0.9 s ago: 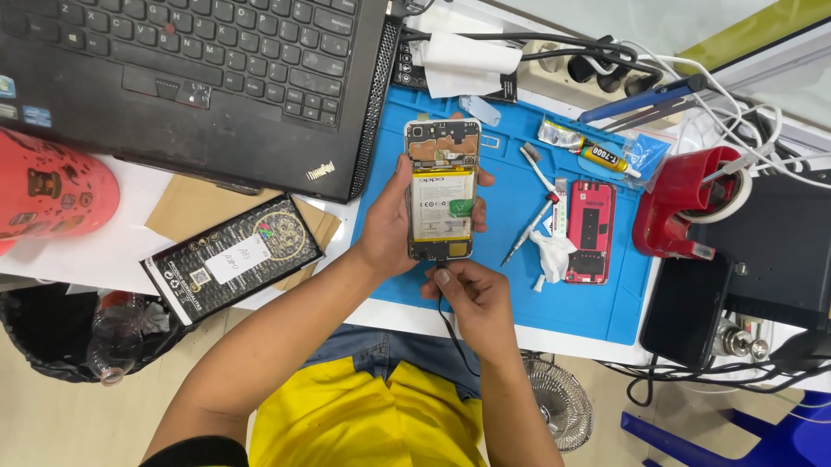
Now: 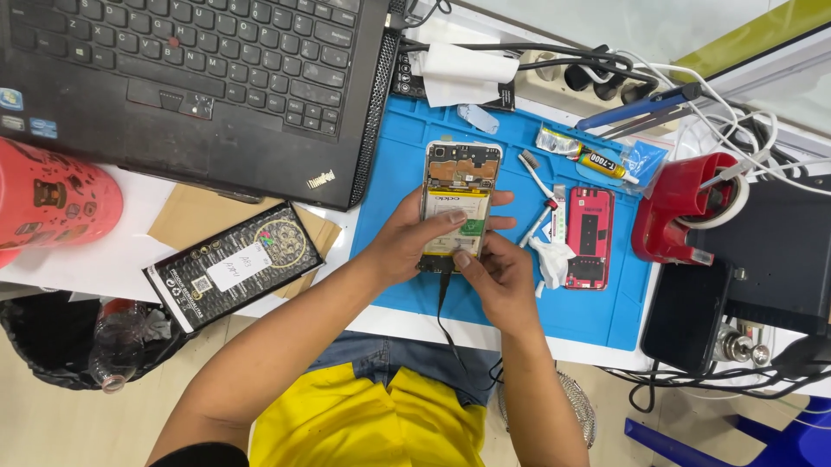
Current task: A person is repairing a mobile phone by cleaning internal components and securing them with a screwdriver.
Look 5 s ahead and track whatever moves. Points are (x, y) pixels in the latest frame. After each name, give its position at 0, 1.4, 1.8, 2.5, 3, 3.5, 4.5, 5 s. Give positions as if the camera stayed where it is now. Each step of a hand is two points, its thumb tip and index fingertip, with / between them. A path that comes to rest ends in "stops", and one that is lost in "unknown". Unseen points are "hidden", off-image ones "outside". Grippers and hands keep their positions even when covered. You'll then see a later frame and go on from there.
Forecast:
opened phone with exposed battery: (457, 205) (471, 223) (465, 216) (467, 238) (501, 225) (463, 229) (478, 233) (478, 233)
crumpled white tissue: (553, 261) (553, 261) (553, 261) (553, 261) (553, 261) (553, 261) (584, 271) (649, 281)
left hand: (455, 207)/(493, 184) (477, 230)/(501, 199) (458, 219)/(471, 187) (460, 236)/(475, 204) (463, 192)/(467, 156) (408, 165)/(421, 139) (455, 188)/(459, 162) (465, 195)/(466, 167)
right hand: (460, 246)/(447, 242) (471, 248)/(454, 233) (465, 255)/(473, 275) (499, 248)/(492, 241) (492, 240)/(502, 220) (467, 238)/(475, 218) (583, 276)/(589, 263) (555, 249)/(572, 232)

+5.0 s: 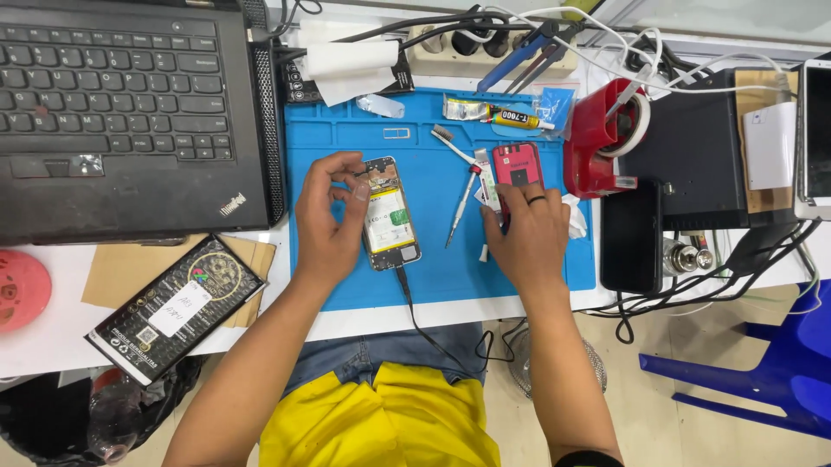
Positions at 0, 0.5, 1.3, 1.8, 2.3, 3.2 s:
red phone back cover: (518, 171) (518, 171) (518, 171) (536, 183) (447, 164) (382, 193)
small plastic card with writing: (486, 195) (493, 196) (428, 222) (387, 191) (369, 192) hidden
left hand: (360, 183)/(358, 156) (367, 187)/(365, 161) (423, 239)/(419, 224) (386, 201)/(382, 208) (360, 205)/(342, 210) (376, 209)/(381, 213)
right hand: (487, 211)/(497, 191) (491, 204)/(501, 182) (431, 222)/(439, 212) (536, 229)/(538, 227) (475, 216)/(465, 217) (404, 220)/(413, 220)

